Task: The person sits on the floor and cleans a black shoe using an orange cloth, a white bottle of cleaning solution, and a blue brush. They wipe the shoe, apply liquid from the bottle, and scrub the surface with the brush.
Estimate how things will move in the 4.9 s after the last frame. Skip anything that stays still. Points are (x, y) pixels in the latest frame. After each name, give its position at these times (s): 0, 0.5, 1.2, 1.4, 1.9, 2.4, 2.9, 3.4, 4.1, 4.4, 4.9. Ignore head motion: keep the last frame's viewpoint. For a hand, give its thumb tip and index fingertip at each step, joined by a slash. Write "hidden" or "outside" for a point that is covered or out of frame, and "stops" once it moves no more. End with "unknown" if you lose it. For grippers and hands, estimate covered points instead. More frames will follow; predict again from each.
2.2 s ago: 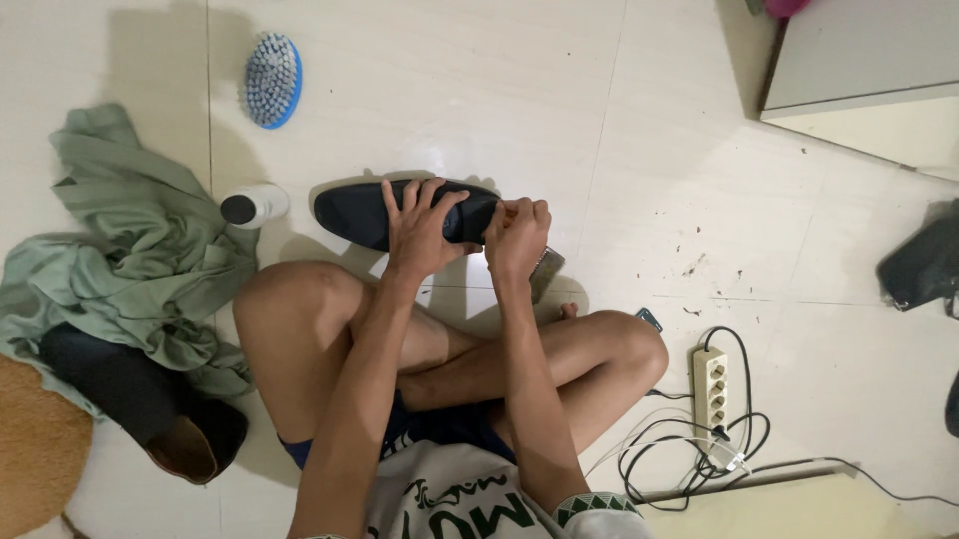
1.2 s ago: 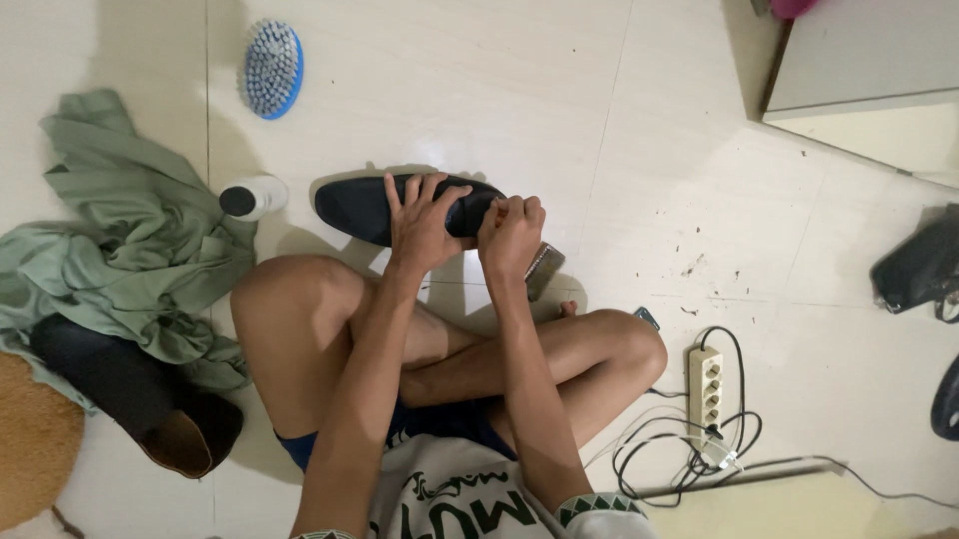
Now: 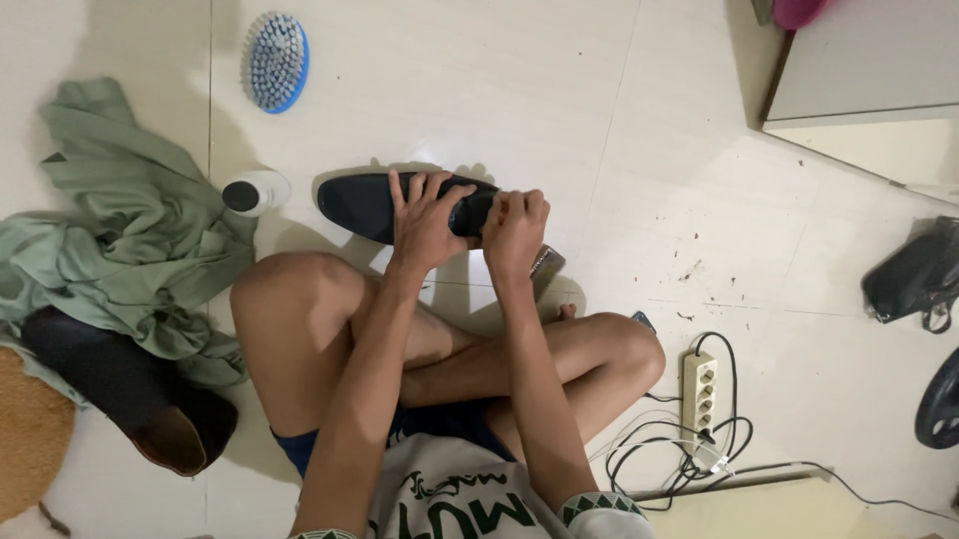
right hand: (500, 205)/(502, 207) (495, 233)/(496, 235) (496, 224)/(497, 222) (491, 240)/(490, 239) (493, 249)/(496, 246) (494, 245)/(494, 243) (500, 220)/(501, 218) (505, 195)/(509, 194) (500, 236)/(500, 236) (504, 209)/(508, 208) (505, 195)/(509, 194)

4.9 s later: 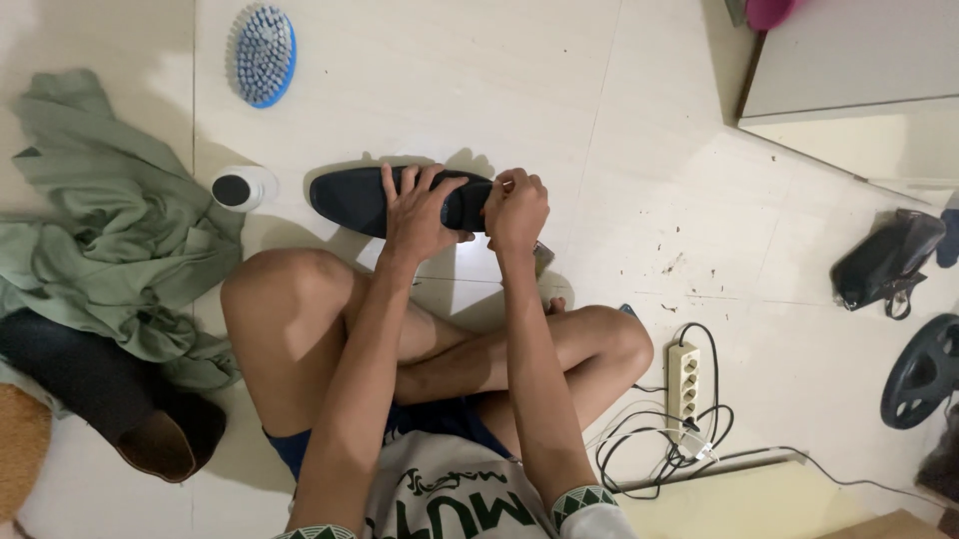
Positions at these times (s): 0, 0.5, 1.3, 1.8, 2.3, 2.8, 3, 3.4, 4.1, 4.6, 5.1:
black leather shoe: (408, 202) (408, 201) (408, 201) (409, 199) (408, 199) (411, 209) (417, 212) (418, 193) (432, 258) (461, 349) (510, 436)
orange cloth: hidden hidden hidden (482, 248) (491, 233) (500, 240) (506, 228) (490, 243) (484, 362) (572, 512) (554, 526)
left hand: (469, 239)/(464, 182) (466, 236)/(462, 183) (468, 231)/(464, 182) (470, 234)/(464, 177) (471, 232)/(466, 178) (462, 245)/(472, 197) (408, 211)/(393, 182) (374, 196)/(322, 199) (381, 268)/(419, 228) (402, 335)/(437, 305) (480, 426)/(507, 422)
right hand: (497, 187)/(501, 185) (499, 221)/(499, 222) (506, 182)/(505, 183) (498, 225)/(500, 224) (514, 178)/(512, 183) (462, 247)/(509, 202) (471, 257)/(500, 203) (472, 247)/(505, 207) (445, 356)/(497, 326) (548, 486)/(563, 462) (526, 500)/(528, 500)

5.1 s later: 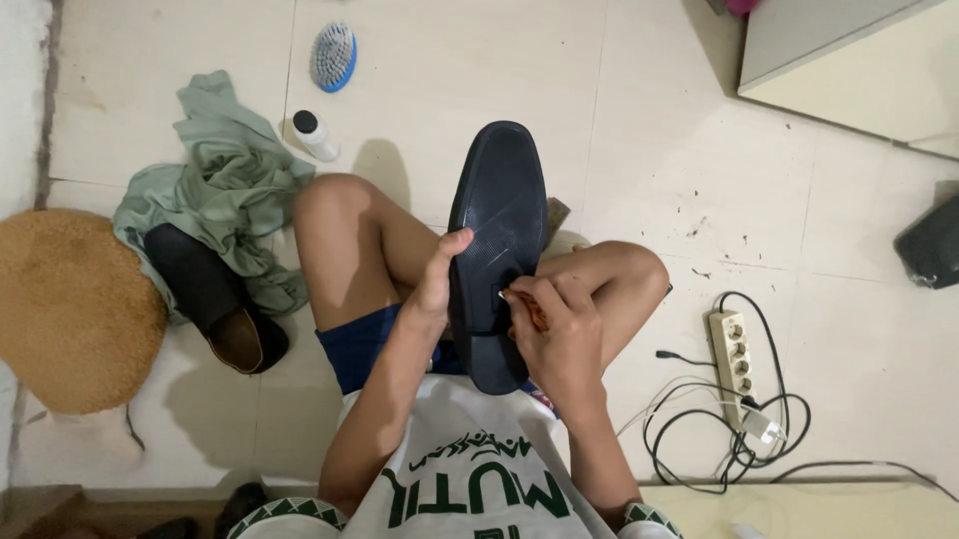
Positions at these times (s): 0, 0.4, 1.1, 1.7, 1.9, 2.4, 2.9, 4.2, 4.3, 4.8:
black leather shoe: (498, 252) (492, 256) (479, 245) (486, 251) (484, 253) (481, 251) (483, 241) (477, 243) stops
orange cloth: (533, 313) (534, 326) (523, 320) (526, 324) (525, 323) (516, 334) (515, 318) (508, 326) (512, 325) (505, 329)
left hand: (469, 233)/(496, 244) (469, 244)/(496, 255) (448, 262)/(472, 265) (462, 272)/(479, 269) (461, 269)/(476, 264) (464, 262)/(475, 243) (476, 247)/(470, 218) (458, 245)/(481, 250) (459, 245)/(482, 247) (449, 244)/(474, 251)
right hand: (509, 292)/(508, 283) (512, 311)/(508, 310) (494, 300)/(500, 299) (496, 295)/(502, 294) (490, 295)/(495, 293) (492, 299)/(484, 295) (492, 299)/(494, 295) (493, 303)/(509, 325) (496, 301)/(513, 322) (487, 315)/(493, 301)

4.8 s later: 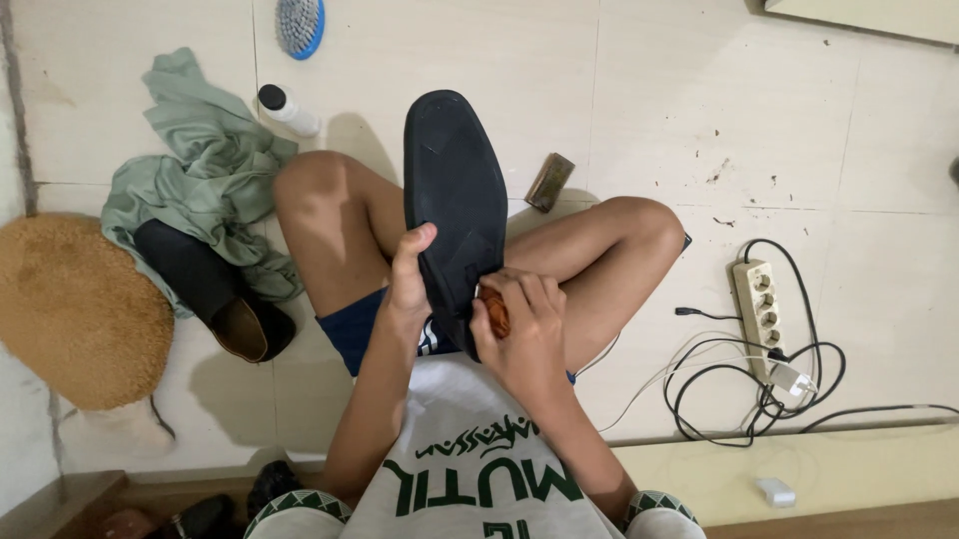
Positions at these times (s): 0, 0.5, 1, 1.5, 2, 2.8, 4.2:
black leather shoe: (456, 222) (463, 222) (452, 218) (465, 219) (462, 222) (472, 226) (497, 257)
orange cloth: (494, 311) (514, 304) (537, 307) (505, 292) (548, 289) (557, 301) (593, 209)
left hand: (430, 222)/(458, 228) (437, 229)/(464, 225) (413, 221)/(448, 212) (435, 225)/(467, 223) (437, 213)/(466, 223) (448, 228)/(476, 232) (483, 294)/(483, 213)
right hand: (475, 297)/(480, 282) (501, 292)/(499, 279) (516, 290)/(525, 267) (480, 267)/(481, 264) (487, 286)/(471, 288) (497, 298)/(481, 299) (620, 206)/(641, 173)

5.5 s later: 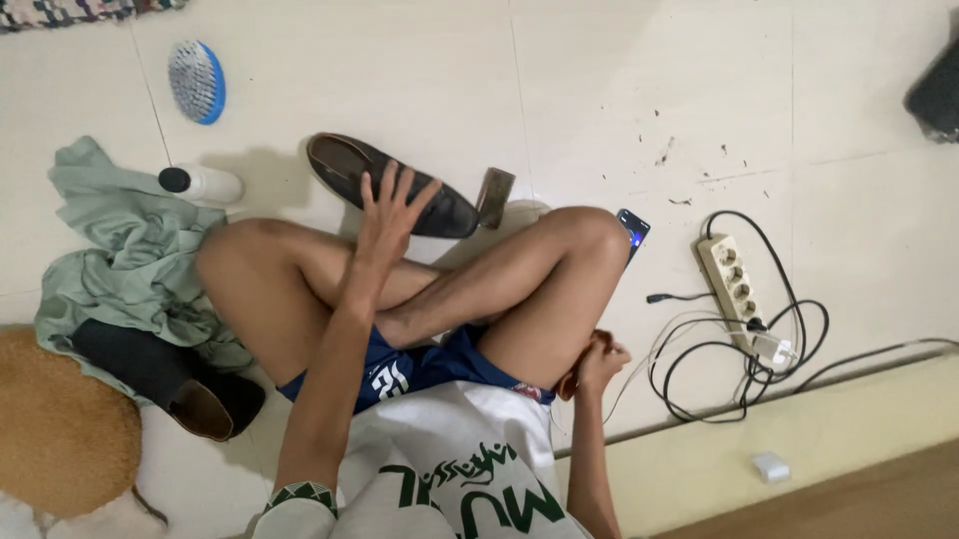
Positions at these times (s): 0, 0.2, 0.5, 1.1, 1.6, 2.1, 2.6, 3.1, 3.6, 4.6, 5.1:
white bottle with black cap: (204, 184) (204, 184) (204, 184) (204, 184) (182, 165) (207, 215) (287, 258) (353, 300) (335, 356) (335, 391) (288, 416)
left hand: (398, 233)/(434, 186) (403, 240)/(423, 172) (373, 197)/(373, 204) (226, 196)/(144, 173) (127, 191)/(141, 183) (227, 221)/(168, 202) (298, 284)/(238, 265) (333, 330)/(283, 301) (252, 357)/(272, 328) (359, 349)/(308, 312) (300, 359)/(293, 309)
right hand: (599, 335)/(614, 344) (583, 333)/(597, 328) (579, 337)/(595, 330) (595, 362)/(603, 355) (588, 342)/(621, 353) (588, 336)/(625, 350) (586, 303)/(621, 297) (497, 308)/(504, 285) (506, 303)/(511, 281) (504, 304)/(506, 282) (502, 302)/(503, 283)

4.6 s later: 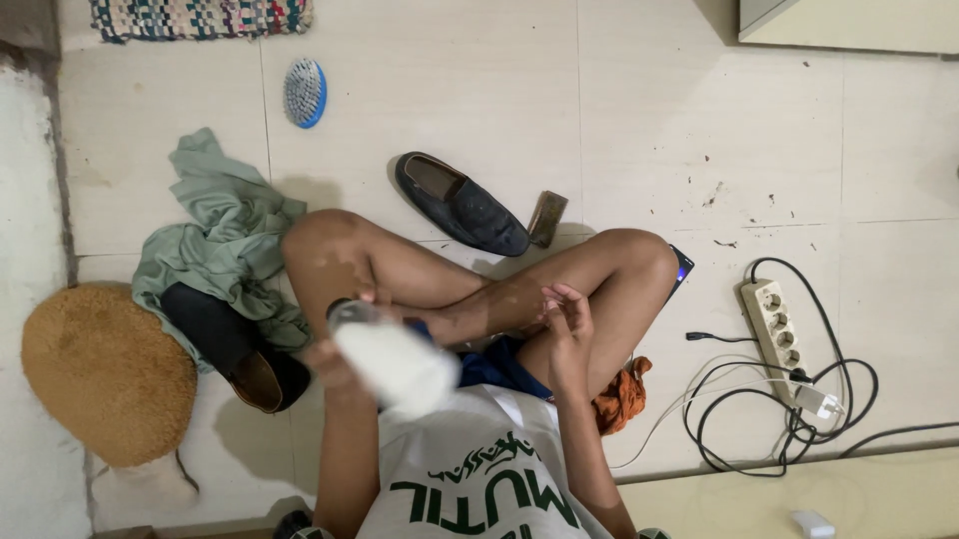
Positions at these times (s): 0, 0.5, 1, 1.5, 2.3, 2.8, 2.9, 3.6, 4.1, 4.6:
black leather shoe: (462, 205) (462, 205) (462, 205) (455, 202) (459, 152) stops
white bottle with black cap: (393, 359) (341, 383) (362, 368) (324, 425) (321, 281) (344, 273) (381, 318) (344, 382) (322, 438) (260, 459)
left hand: (422, 320)/(382, 280) (363, 328)/(362, 283) (357, 338)/(353, 289) (355, 349)/(323, 309) (326, 313)/(295, 288) (358, 297)/(316, 274) (366, 316)/(321, 284) (375, 327)/(337, 289) (374, 340)/(344, 299) (235, 412)/(265, 352)
right hand: (552, 305)/(555, 285) (551, 303)/(553, 286) (532, 297)/(547, 276) (504, 251)/(509, 198) (457, 218)/(504, 188) (466, 251)/(493, 218) (464, 255)/(486, 223) (465, 250)/(479, 227) stops

